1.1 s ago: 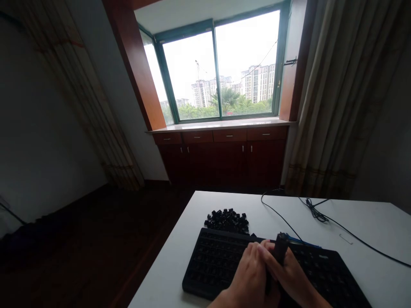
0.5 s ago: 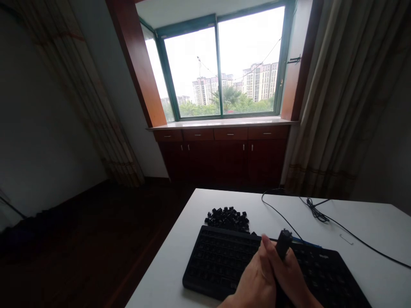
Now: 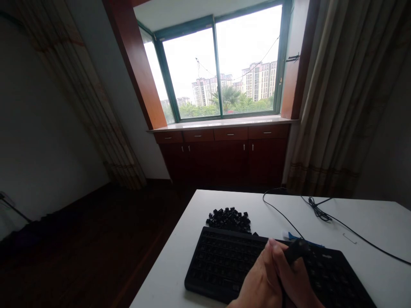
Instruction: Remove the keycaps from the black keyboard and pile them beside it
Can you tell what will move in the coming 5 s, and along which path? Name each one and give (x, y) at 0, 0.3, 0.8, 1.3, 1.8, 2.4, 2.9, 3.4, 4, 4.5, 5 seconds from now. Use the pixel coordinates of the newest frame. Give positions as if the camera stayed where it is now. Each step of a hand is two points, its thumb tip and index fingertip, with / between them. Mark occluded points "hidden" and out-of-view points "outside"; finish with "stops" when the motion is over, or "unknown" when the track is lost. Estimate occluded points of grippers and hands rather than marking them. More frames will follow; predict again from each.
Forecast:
black keycap puller: (292, 253) (298, 251) (307, 247) (304, 245) (303, 246) (295, 248) (295, 244) (293, 253) (289, 258) (287, 253) (293, 277)
left hand: (293, 292)/(277, 242) (286, 287)/(279, 240) (275, 276)/(270, 268) (250, 234)/(252, 228) (253, 239)/(257, 235) (270, 268)/(268, 267) (279, 300)/(276, 278) (274, 297)/(274, 282) (273, 294)/(272, 278) (273, 294)/(270, 279) (275, 296)/(267, 276)
right hand: (269, 241)/(273, 263) (275, 236)/(280, 261) (283, 232)/(289, 261) (280, 232)/(286, 263) (277, 232)/(284, 262) (272, 237)/(279, 263) (272, 240)/(284, 269) (269, 247)/(281, 275) (267, 254)/(279, 285) (267, 252)/(277, 280) (268, 267)/(277, 280)

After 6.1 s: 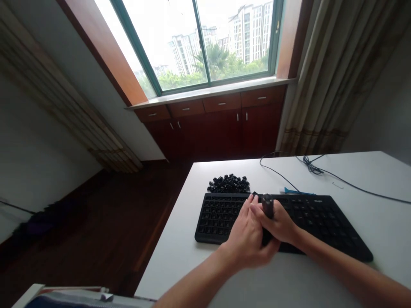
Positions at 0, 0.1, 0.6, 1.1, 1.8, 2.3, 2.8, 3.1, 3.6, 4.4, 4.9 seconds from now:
black keycap puller: (268, 210) (271, 211) (275, 213) (282, 200) (295, 196) (292, 195) (293, 195) (288, 188) (287, 206) (286, 218) (285, 232)
left hand: (278, 240)/(274, 206) (279, 246)/(272, 205) (299, 252)/(273, 205) (294, 250)/(269, 199) (266, 222)/(260, 219) (224, 188)/(226, 185) (235, 193)/(235, 188) (268, 227)/(266, 219) (277, 243)/(272, 234) (277, 242)/(271, 226) (284, 251)/(292, 223)
right hand: (251, 209)/(260, 223) (253, 208)/(261, 224) (255, 209)/(267, 225) (264, 197)/(270, 215) (273, 189)/(279, 213) (271, 189)/(278, 214) (271, 189)/(280, 214) (269, 187)/(278, 206) (270, 206)/(281, 229) (264, 219)/(269, 231) (264, 222)/(278, 239)

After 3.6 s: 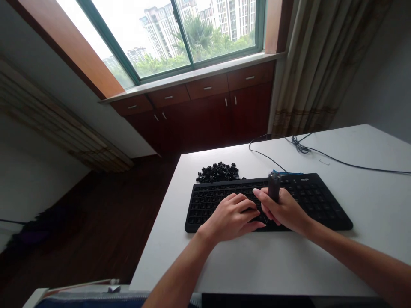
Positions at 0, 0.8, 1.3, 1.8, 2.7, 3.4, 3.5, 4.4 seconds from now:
black keycap puller: (274, 189) (272, 201) (271, 215) (281, 209) (299, 186) (297, 185) stops
left hand: (264, 226)/(260, 217) (265, 225)/(259, 210) (272, 232)/(278, 206) (276, 229)/(264, 200) (259, 220)/(259, 218) (217, 180)/(218, 171) (217, 180)/(218, 171) (223, 183)/(225, 176)
right hand: (256, 191)/(268, 212) (250, 206)/(256, 216) (250, 208)/(265, 223) (258, 202)/(259, 218) (273, 181)/(280, 203) (272, 181)/(280, 204) stops

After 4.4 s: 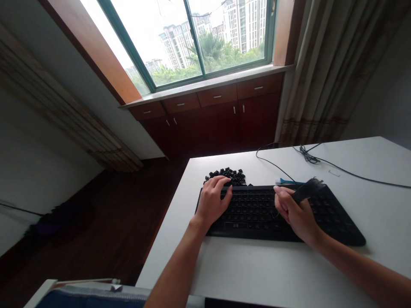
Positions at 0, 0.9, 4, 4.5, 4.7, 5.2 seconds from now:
black keycap puller: (302, 192) (310, 184) hidden hidden hidden (320, 200)
left hand: (230, 187)/(232, 180) (256, 205)/(260, 215) unknown
right hand: (276, 188)/(288, 211) (285, 183)/(294, 202) unknown

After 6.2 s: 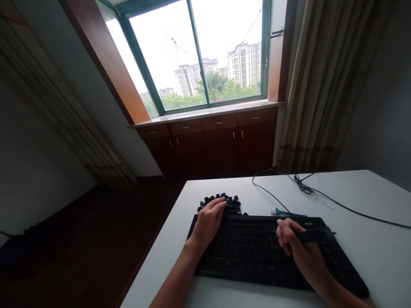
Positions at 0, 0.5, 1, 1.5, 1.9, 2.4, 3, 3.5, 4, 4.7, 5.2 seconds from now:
black keycap puller: (309, 236) (309, 233) (308, 226) (292, 214) (294, 215) (292, 219) (287, 222) (281, 227) (281, 233) (278, 233) (281, 231)
left hand: (223, 207)/(229, 202) (236, 217)/(241, 210) (267, 259)/(269, 251) (267, 259)/(268, 254) (267, 261)/(265, 255) (266, 261)/(264, 257) (265, 261)/(266, 259) (265, 261)/(267, 260) (269, 267)/(267, 257) (261, 263)/(266, 262) (275, 265)/(282, 240)
right hand: (281, 221)/(284, 244) (280, 218)/(284, 235) (282, 217)/(283, 219) (271, 212)/(272, 216) (273, 210)/(272, 222) (271, 216)/(271, 233) (269, 224)/(277, 246) (263, 233)/(274, 251) (263, 234)/(281, 256) (261, 249)/(272, 271) (261, 241)/(274, 268)

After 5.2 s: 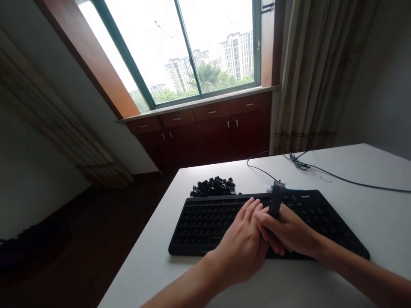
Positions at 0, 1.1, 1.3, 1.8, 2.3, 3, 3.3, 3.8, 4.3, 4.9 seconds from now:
black keycap puller: (275, 203) (285, 195) (283, 194) (280, 198) (277, 201) (277, 204) (274, 200) (277, 201) (274, 210) (273, 201)
left hand: (270, 238)/(277, 212) (266, 236)/(269, 230) (263, 237)/(267, 234) (261, 235)/(264, 232) (260, 234)/(264, 233) (258, 233)/(259, 233) (258, 233)/(260, 232) (259, 234)/(262, 234) (258, 234)/(260, 235) (265, 245)/(262, 234)
right hand: (255, 215)/(269, 240) (260, 204)/(278, 228) (260, 206)/(280, 230) (259, 211)/(278, 232) (259, 217)/(277, 234) (258, 216)/(275, 238) (260, 215)/(277, 240) (263, 216)/(271, 227) (258, 223)/(271, 233) (253, 213)/(268, 238)

